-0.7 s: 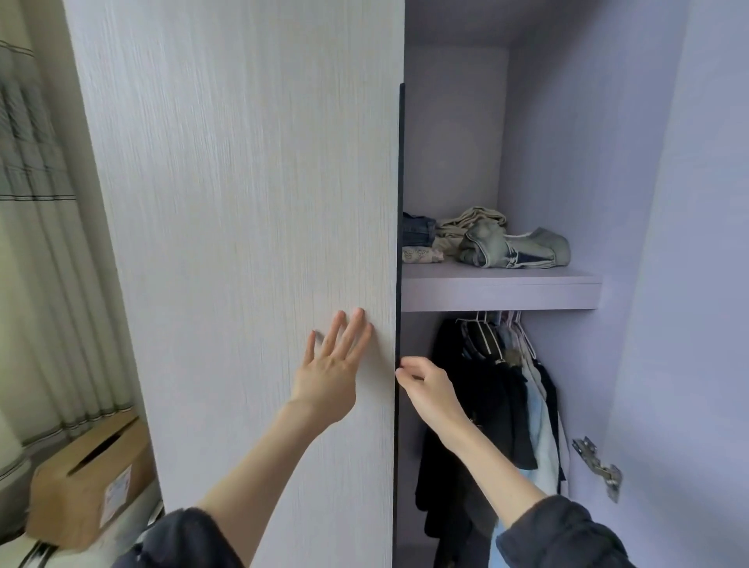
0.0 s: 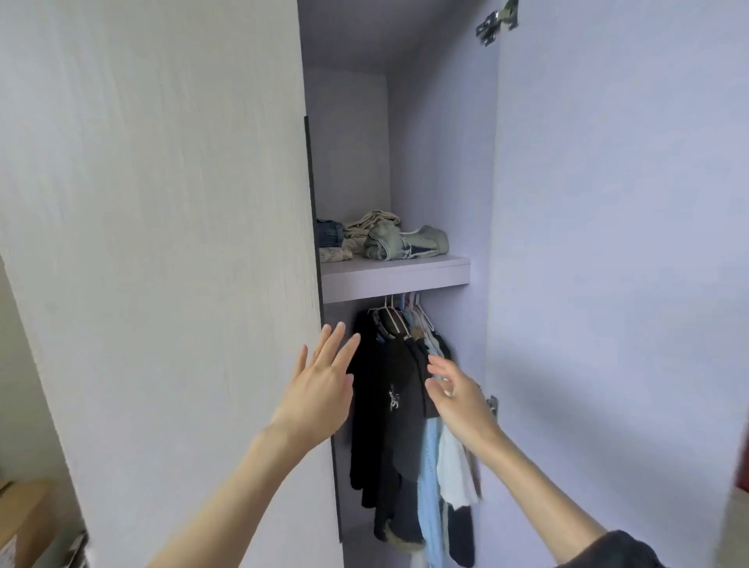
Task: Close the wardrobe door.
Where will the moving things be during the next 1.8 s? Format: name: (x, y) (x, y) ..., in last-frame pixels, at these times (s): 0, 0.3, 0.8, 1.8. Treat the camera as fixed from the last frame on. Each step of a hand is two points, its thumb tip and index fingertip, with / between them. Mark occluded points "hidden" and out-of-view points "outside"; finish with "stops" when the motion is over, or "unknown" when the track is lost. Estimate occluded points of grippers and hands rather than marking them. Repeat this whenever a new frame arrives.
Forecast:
pale wardrobe door with lavender inner face: (620, 287) (620, 287) (631, 283) (436, 264)
left hand: (345, 366)/(353, 321) (482, 386)/(493, 333) (677, 409)/(660, 343) (374, 352)/(304, 298)
right hand: (428, 379)/(424, 353) (624, 369)/(614, 334) outside (380, 325)/(393, 260)

